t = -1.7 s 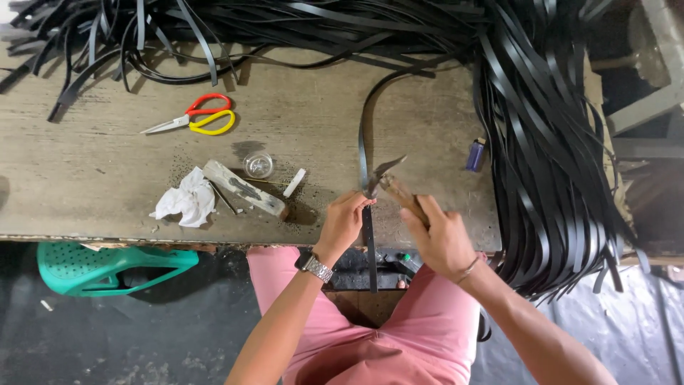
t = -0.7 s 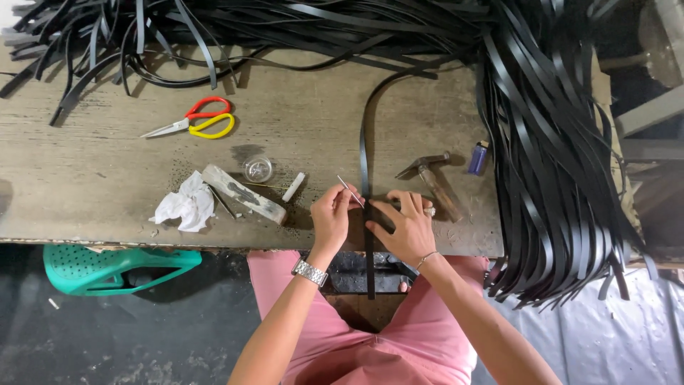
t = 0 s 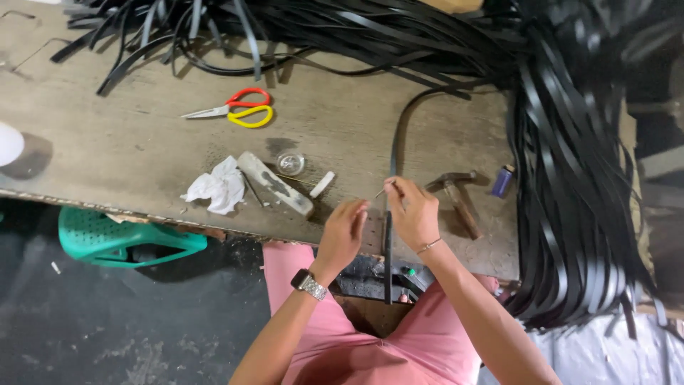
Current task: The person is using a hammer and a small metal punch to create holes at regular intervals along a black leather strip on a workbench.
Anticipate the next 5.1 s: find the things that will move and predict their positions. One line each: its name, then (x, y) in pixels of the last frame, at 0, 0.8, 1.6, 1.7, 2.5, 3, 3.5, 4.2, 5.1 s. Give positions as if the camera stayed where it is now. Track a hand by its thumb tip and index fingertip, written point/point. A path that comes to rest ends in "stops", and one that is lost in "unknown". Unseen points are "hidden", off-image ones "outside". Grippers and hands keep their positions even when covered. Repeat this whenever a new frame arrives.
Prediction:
small metal punch: (382, 192) (296, 150) (294, 155) (294, 155) (295, 155) (300, 152) (368, 176) (394, 204) (382, 189)
left hand: (365, 211)/(370, 205) (375, 227)/(369, 220) (372, 225)/(367, 224) (372, 224)/(367, 225) (373, 225)/(369, 226) (378, 229)/(371, 224) (378, 231)/(379, 229) (393, 219)/(392, 216) (383, 189)/(382, 185)
right hand: (388, 187)/(386, 185) (292, 148)/(294, 147) (291, 149)/(293, 149) (292, 149)/(294, 149) (292, 150)/(295, 149) (300, 148)/(300, 147) (382, 165)/(375, 166) (404, 200)/(394, 205) (390, 234)/(399, 200)

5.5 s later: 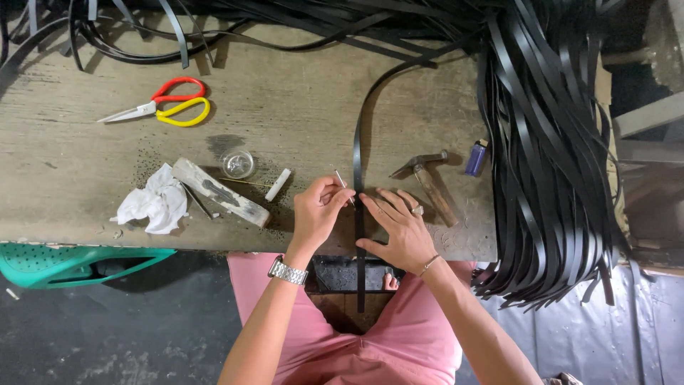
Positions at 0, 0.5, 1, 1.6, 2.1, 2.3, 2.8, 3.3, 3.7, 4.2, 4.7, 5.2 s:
wooden-handled hammer: (430, 184) (430, 184) (430, 184) (430, 184) (436, 175) (406, 200) (395, 200) (428, 183) stops
small metal punch: (344, 187) (351, 188) (352, 189) (359, 197) (360, 198) (362, 199) (362, 200) (361, 200) (340, 189) (353, 200) (356, 201) (364, 209)
left hand: (350, 190)/(343, 184) (357, 192)/(350, 188) (358, 191)/(351, 188) (364, 203)/(362, 205) (362, 203)/(362, 208) (361, 202)/(361, 206) (362, 202)/(361, 206) (363, 203)/(364, 205) (343, 186)/(344, 190) (357, 203)/(356, 205) (360, 204)/(361, 206) (367, 210)/(366, 213)
right hand: (356, 243)/(364, 198) (356, 242)/(367, 191) (358, 242)/(374, 185) (360, 237)/(379, 185) (431, 189)/(446, 181) (401, 219)/(410, 206) (391, 221)/(401, 201) (369, 219)/(366, 193) (354, 238)/(358, 204) (353, 253)/(362, 212) (355, 253)/(364, 213) (426, 203)/(441, 184)

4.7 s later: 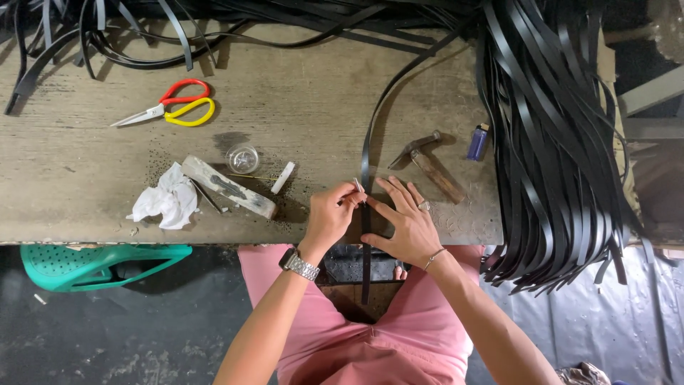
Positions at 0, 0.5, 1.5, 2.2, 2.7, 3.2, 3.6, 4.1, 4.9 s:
wooden-handled hammer: (429, 168) (428, 167) (430, 184) (432, 176) (432, 176) (432, 176) (432, 176) (432, 176) (399, 195)
black leather strip: (367, 141) (367, 139) (368, 141) (368, 139) (376, 138) stops
left hand: (363, 192)/(364, 194) (371, 198)/(369, 201) (368, 199)/(368, 202) (350, 186)/(355, 191) (353, 188)/(356, 192) (362, 190)/(362, 190) (366, 193)/(364, 193) stops
right hand: (360, 240)/(368, 201) (430, 190)/(444, 170) (430, 200)/(438, 205) (366, 214)/(367, 191) (366, 224)/(372, 208) (368, 225)/(371, 204) (370, 225)/(369, 202) (378, 213)/(378, 197) (398, 212)/(416, 213)

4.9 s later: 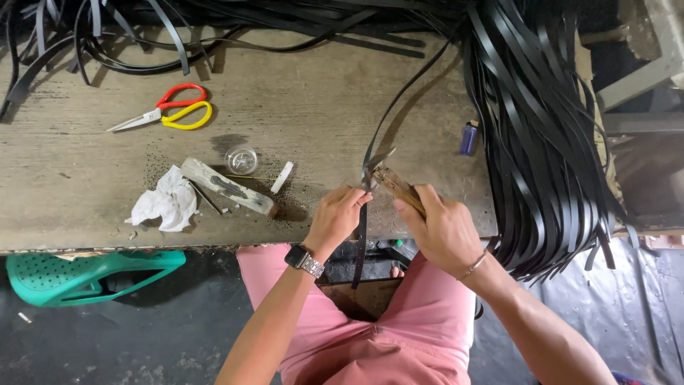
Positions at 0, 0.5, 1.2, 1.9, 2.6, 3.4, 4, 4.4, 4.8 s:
wooden-handled hammer: (399, 187) (423, 179) (437, 171) (437, 171) (437, 171) (432, 165) (415, 184) (428, 169) (436, 168)
small metal punch: (367, 191) (367, 191) (344, 180) (351, 180) (355, 180) (363, 185) stops
left hand: (365, 193)/(364, 200) (367, 194)/(366, 197) (346, 178)/(350, 185) (355, 182)/(356, 183) (361, 183)/(360, 185) (367, 190)/(364, 190) stops
right hand: (397, 204)/(415, 205) (415, 194)/(434, 194) (363, 213)/(367, 184) (363, 218)/(367, 197) (365, 216)/(367, 193) (428, 176)/(443, 168) (412, 206)/(420, 202) (429, 177)/(433, 153) (365, 197)/(364, 174)

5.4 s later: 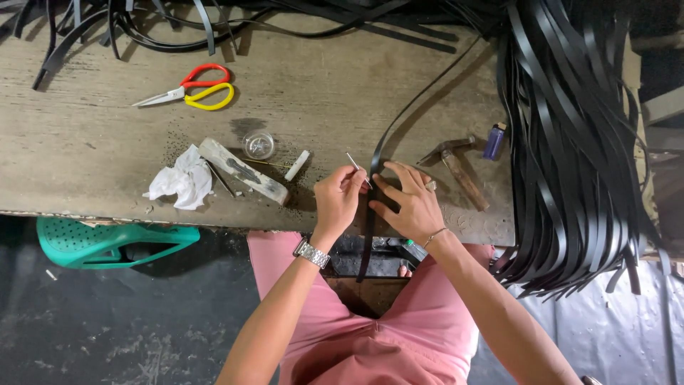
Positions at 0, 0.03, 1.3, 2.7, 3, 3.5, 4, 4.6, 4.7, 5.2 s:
wooden-handled hammer: (456, 171) (456, 171) (456, 171) (454, 168) (428, 187) (410, 195) (453, 166) (460, 171) stops
small metal punch: (358, 170) (358, 170) (368, 180) (373, 190) (376, 188) (378, 191) (375, 188) (357, 177) (357, 177) (364, 179)
left hand: (360, 170)/(362, 173) (360, 170)/(362, 173) (375, 187)/(371, 187) (378, 191)/(375, 195) (378, 194)/(374, 197) (375, 194)/(375, 199) (376, 192)/(375, 195) (359, 176)/(361, 180) (359, 177)/(361, 180) (369, 185)/(368, 187)
right hand: (372, 202)/(375, 181) (372, 203)/(375, 181) (371, 217)/(374, 188) (451, 178)/(464, 168) (420, 206)/(431, 208) (402, 218)/(412, 198) (424, 184)/(420, 170) (371, 207)/(374, 182) (370, 209)/(373, 185) (372, 217)/(374, 193)

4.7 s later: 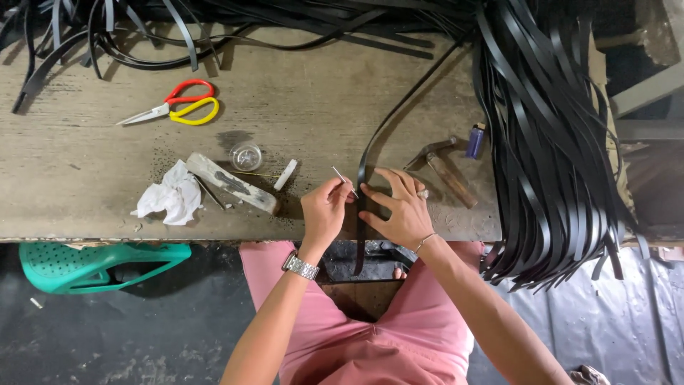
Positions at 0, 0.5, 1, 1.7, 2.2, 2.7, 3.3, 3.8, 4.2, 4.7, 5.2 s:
wooden-handled hammer: (444, 171) (444, 171) (444, 171) (444, 171) (445, 170) (426, 169) (430, 169) (430, 169) (430, 169) (434, 166) (403, 190)
small metal punch: (345, 183) (352, 184) (355, 185) (358, 188) (361, 190) (360, 190) (360, 189) (355, 185) (360, 190) (362, 191) (366, 191)
left hand: (348, 183)/(350, 185) (357, 190)/(357, 192) (362, 190)/(360, 193) (363, 193)/(361, 195) (366, 194)/(364, 195) (364, 194)/(362, 196) (365, 194)/(362, 197) (359, 190)/(359, 193) (363, 194)/(362, 195) stops
right hand: (360, 213)/(362, 190) (362, 221)/(363, 198) (363, 221)/(364, 198) (361, 222)/(365, 199) (440, 178)/(456, 173) (427, 178)/(432, 158) (364, 215)/(365, 191) (365, 214)/(363, 193) (366, 216)/(364, 193) (430, 182)/(445, 181) (411, 210)/(423, 219)

